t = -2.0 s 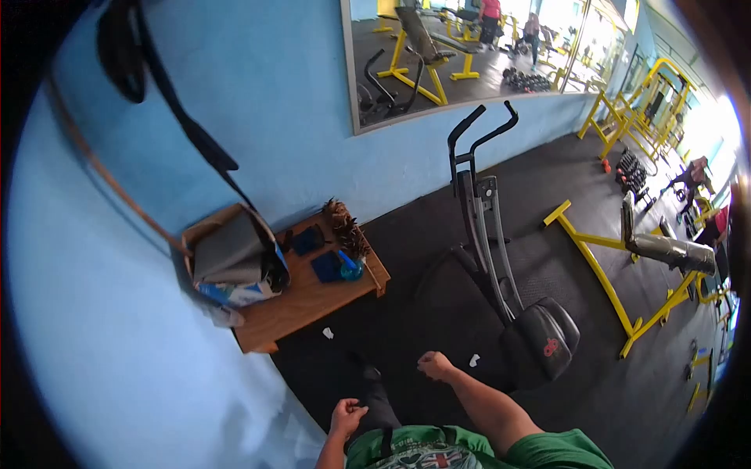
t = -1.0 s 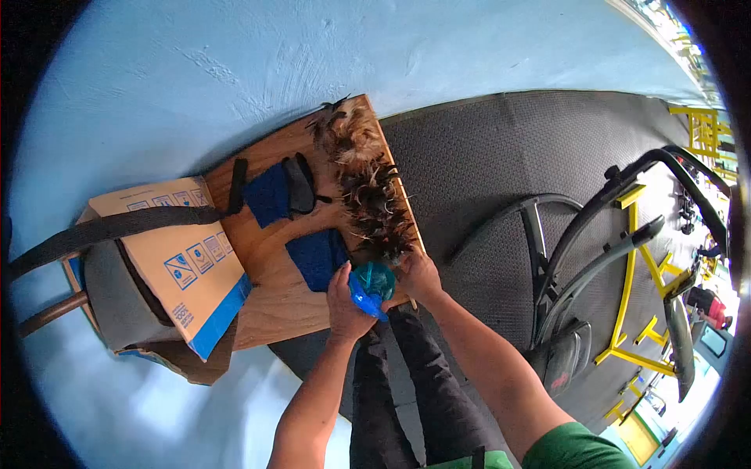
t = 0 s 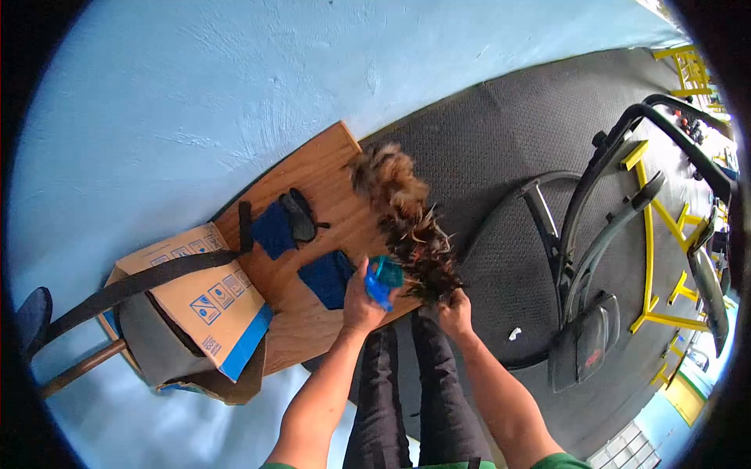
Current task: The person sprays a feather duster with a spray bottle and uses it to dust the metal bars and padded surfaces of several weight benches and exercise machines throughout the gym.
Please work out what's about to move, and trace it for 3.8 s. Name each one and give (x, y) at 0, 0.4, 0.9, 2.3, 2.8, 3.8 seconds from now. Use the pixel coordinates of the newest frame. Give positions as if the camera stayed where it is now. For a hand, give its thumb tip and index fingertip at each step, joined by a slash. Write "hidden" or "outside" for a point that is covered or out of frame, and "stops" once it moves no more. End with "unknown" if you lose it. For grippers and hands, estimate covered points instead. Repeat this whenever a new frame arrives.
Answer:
brown feather duster: (408, 225) (412, 239) (516, 414) outside outside (604, 461)
left hand: (397, 292)/(366, 258) (378, 305)/(349, 278) (512, 426)/(495, 405) outside outside (614, 459)/(617, 453)
right hand: (438, 299)/(440, 293) (430, 325)/(434, 311) (485, 461)/(493, 449) outside outside outside

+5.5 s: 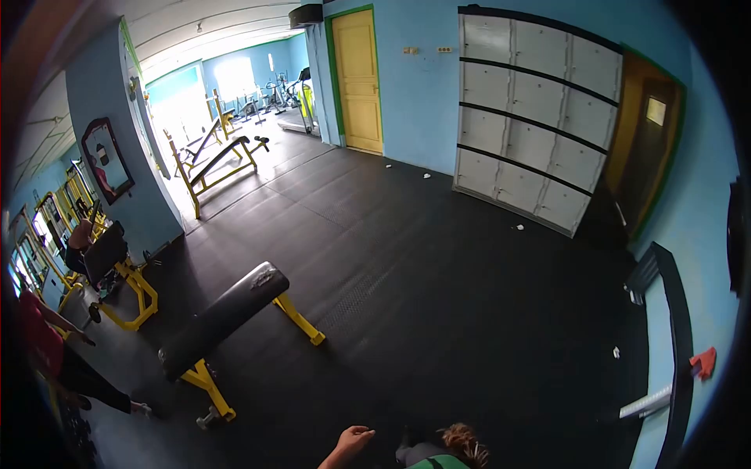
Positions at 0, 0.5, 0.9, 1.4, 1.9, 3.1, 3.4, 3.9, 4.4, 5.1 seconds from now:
brown feather duster: hidden (410, 253) (388, 223) (352, 169) (333, 144) (262, 136) (244, 135) (209, 143) (183, 152) (181, 155)

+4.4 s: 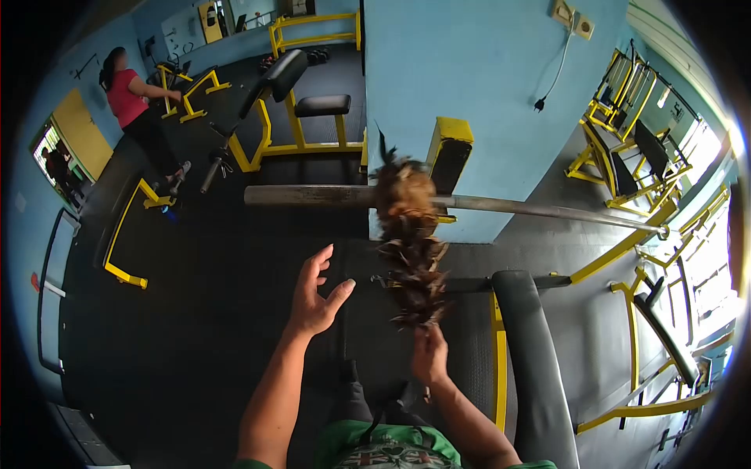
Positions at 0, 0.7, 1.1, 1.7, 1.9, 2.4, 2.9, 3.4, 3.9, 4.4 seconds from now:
brown feather duster: (412, 244) (407, 231) (335, 216) (456, 229) (465, 207) (485, 215) (471, 304) (443, 269) (438, 280) (415, 317)
left hand: (350, 285)/(330, 248) (303, 193)/(287, 164) (255, 183)/(242, 155) (366, 198)/(362, 160) (403, 195)/(396, 155) (504, 215)/(500, 186) (496, 216)/(488, 189) (485, 231)/(481, 206) (479, 265)/(488, 246) (437, 276)/(447, 257)
right hand: (418, 331)/(418, 329) (401, 324)/(403, 325) (349, 304)/(350, 292) (497, 325)/(506, 302) (523, 304)/(528, 282) (527, 295)/(526, 287) (495, 361)/(494, 356) (444, 317)/(444, 316) (433, 322)/(433, 323) (407, 348)/(405, 348)

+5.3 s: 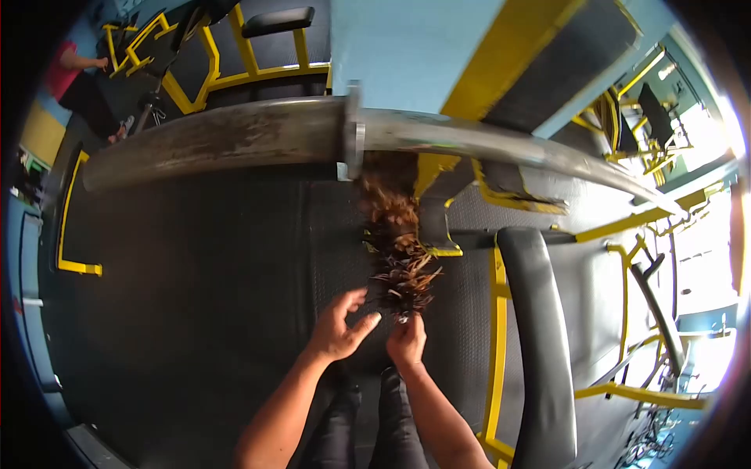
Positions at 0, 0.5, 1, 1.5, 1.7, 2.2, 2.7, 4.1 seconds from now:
brown feather duster: (395, 237) (392, 280) (399, 238) (437, 284) (575, 279) (675, 240) (682, 248) (664, 278)
left hand: (378, 318)/(365, 293) (355, 331)/(348, 319) (399, 321)/(388, 312) (454, 326)/(441, 315) (546, 323)/(542, 311) (680, 236)/(684, 217) (694, 244)/(700, 232) (675, 285)/(680, 275)
right hand: (403, 322)/(404, 314) (477, 331)/(469, 319) (480, 263)/(472, 250) (492, 316)/(491, 313) (587, 360)/(587, 360) (655, 301)/(656, 297) (665, 291)/(665, 289) (646, 316)/(642, 314)

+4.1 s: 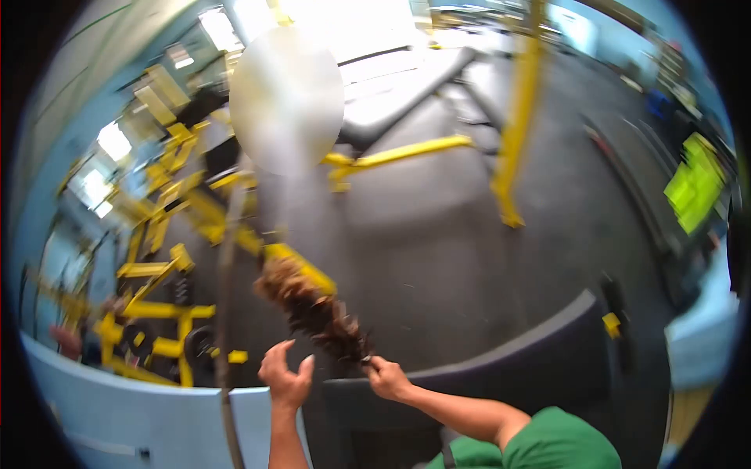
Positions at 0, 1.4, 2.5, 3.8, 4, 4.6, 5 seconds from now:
brown feather duster: (315, 312) (690, 366) (667, 245) (514, 276) (401, 266) (264, 222) (321, 207)
left hand: (307, 362)/(290, 345) (682, 364)/(678, 348) (657, 261)/(650, 260) (549, 304)/(543, 311) (486, 310)/(469, 329) (276, 243)/(256, 246) (242, 226)/(224, 225)
right hand: (365, 367)/(365, 364) (682, 409)/(682, 408) (686, 244)/(685, 239) (510, 223)/(502, 222) (457, 223)/(450, 219) (327, 198)/(319, 202) (376, 162)/(374, 163)

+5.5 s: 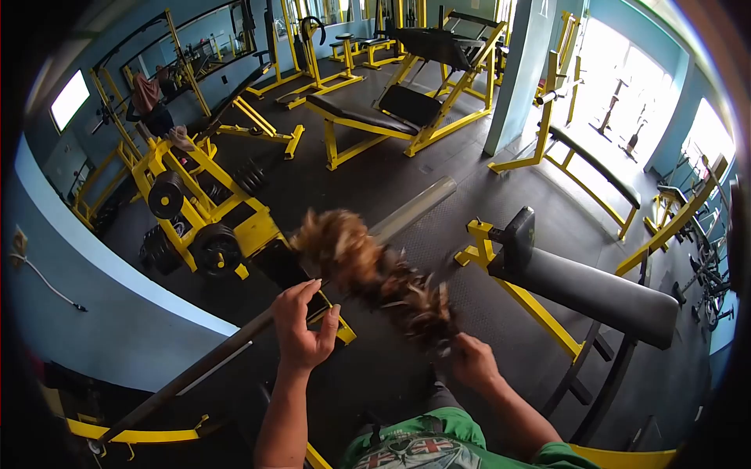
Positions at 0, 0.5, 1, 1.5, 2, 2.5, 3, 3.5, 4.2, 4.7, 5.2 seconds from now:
brown feather duster: (381, 279) (451, 221) (455, 247) (358, 318) (348, 320) (360, 334) (366, 332) (364, 365) (334, 372) (319, 202) (342, 324)
left hand: (334, 310)/(319, 284) (400, 246)/(388, 223) (395, 232)/(378, 212) (384, 274)/(376, 273) (365, 317)/(360, 307) (371, 336)/(362, 315) (372, 337)/(358, 314) (371, 330)/(366, 308) (322, 408)/(302, 394) (316, 441)/(294, 437) (370, 420)/(350, 425)
right hand: (457, 348)/(456, 345) (483, 297)/(485, 298) (482, 306)/(487, 312) (419, 359)/(421, 360) (387, 368)/(387, 365) (376, 372)/(375, 369) (381, 360)/(378, 359) (393, 394)/(392, 394) (403, 410)/(400, 407) (432, 258)/(416, 247) (452, 316)/(444, 310)

